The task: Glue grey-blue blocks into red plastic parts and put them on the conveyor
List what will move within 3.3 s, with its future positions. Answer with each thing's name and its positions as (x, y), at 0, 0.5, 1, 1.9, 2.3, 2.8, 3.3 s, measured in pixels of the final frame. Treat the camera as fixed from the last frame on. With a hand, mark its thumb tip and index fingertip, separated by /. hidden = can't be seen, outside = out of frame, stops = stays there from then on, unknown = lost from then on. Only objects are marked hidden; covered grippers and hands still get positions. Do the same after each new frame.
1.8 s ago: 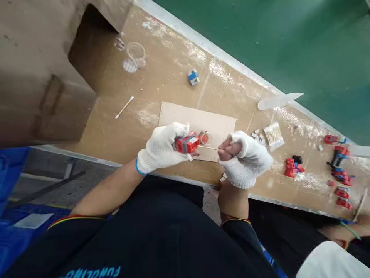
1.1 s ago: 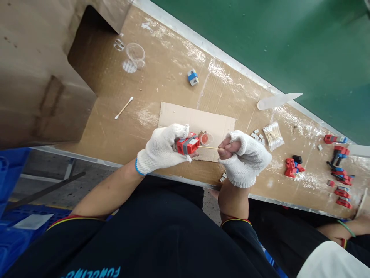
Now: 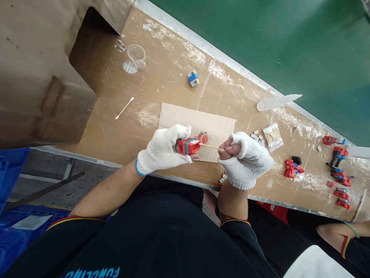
red plastic toy torso part: (188, 146) (189, 146) (189, 147) (188, 147) (173, 124) (166, 115) (196, 165)
grey-blue block: (193, 79) (193, 79) (193, 79) (193, 79) (193, 79) (190, 77) (297, 230)
cotton swab with glue: (210, 147) (216, 149) (206, 148) (240, 152) (209, 144) (210, 149) (210, 149)
left hand: (197, 157)/(188, 139) (200, 158)/(187, 141) (199, 166)/(186, 141) (195, 163)/(182, 141) (183, 133)/(171, 118) (178, 118)/(167, 109) (201, 185)/(205, 158)
right hand: (214, 146)/(220, 156) (223, 149)/(227, 158) (215, 150)/(218, 155) (250, 154)/(258, 162) (213, 146)/(212, 153) (196, 86)/(187, 82) (269, 228)/(289, 198)

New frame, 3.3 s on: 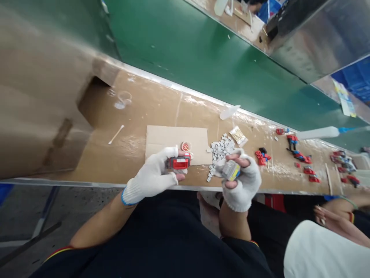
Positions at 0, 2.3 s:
red plastic toy torso part: (180, 163) (197, 198)
grey-blue block: (231, 171) (199, 206)
left hand: (186, 177)/(185, 157) (205, 220)/(195, 198)
right hand: (227, 183)/(235, 162) (214, 192)/(193, 192)

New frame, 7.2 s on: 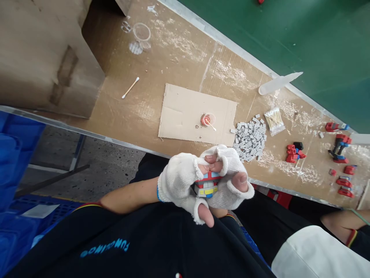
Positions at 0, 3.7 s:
grey-blue block: (208, 189) (201, 167)
left hand: (226, 220)/(232, 180) (201, 154)/(207, 195)
right hand: (231, 176)/(196, 167) (241, 167)/(207, 172)

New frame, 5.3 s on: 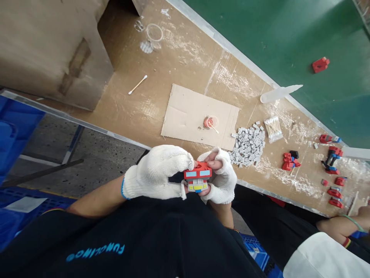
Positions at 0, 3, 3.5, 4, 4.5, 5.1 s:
red plastic toy torso part: (197, 173) (132, 181) (127, 184) (117, 201) (134, 204) (185, 157)
grey-blue block: (198, 185) (179, 164) (179, 171) (178, 182) (177, 202) (200, 167)
left hand: (192, 190)/(193, 178) (121, 187)/(130, 171) (118, 179)/(125, 175) (92, 213)/(123, 185) (103, 205)/(145, 181) (179, 141)/(188, 150)
right hand: (195, 191)/(203, 165) (174, 176)/(174, 166) unknown

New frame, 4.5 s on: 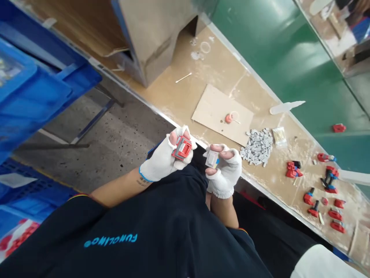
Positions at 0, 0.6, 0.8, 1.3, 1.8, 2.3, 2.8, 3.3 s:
red plastic toy torso part: (183, 148) (222, 126) (221, 124) (220, 120) (220, 123) (220, 124) (219, 121) (224, 119)
grey-blue block: (212, 159) (232, 137) (229, 131) (224, 131) (223, 134) (225, 133) (236, 131) (229, 134)
left hand: (177, 130)/(186, 141) (226, 107)/(219, 127) (224, 105)/(217, 124) (223, 106)/(216, 123) (222, 112)/(216, 126) (223, 113)/(217, 125) (219, 110)/(216, 121) (227, 120)/(222, 123)
right hand: (206, 169)/(217, 156) (219, 143)/(232, 130) (215, 138)/(231, 122) (213, 135)/(226, 125) (212, 141)/(225, 126) (212, 138)/(225, 127) (231, 138)/(238, 133) (242, 125)/(225, 138)

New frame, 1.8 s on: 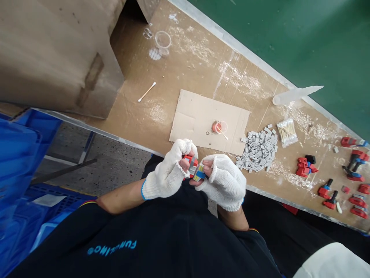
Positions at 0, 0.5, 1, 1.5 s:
grey-blue block: (200, 172) (202, 171) (214, 169) (206, 172)
left hand: (186, 160)/(192, 160) (189, 160)/(193, 158) (183, 156)/(191, 154) (190, 179)/(195, 161)
right hand: (190, 177)/(198, 168) (188, 177)/(199, 168) (206, 184)/(218, 171) (218, 171)/(207, 168)

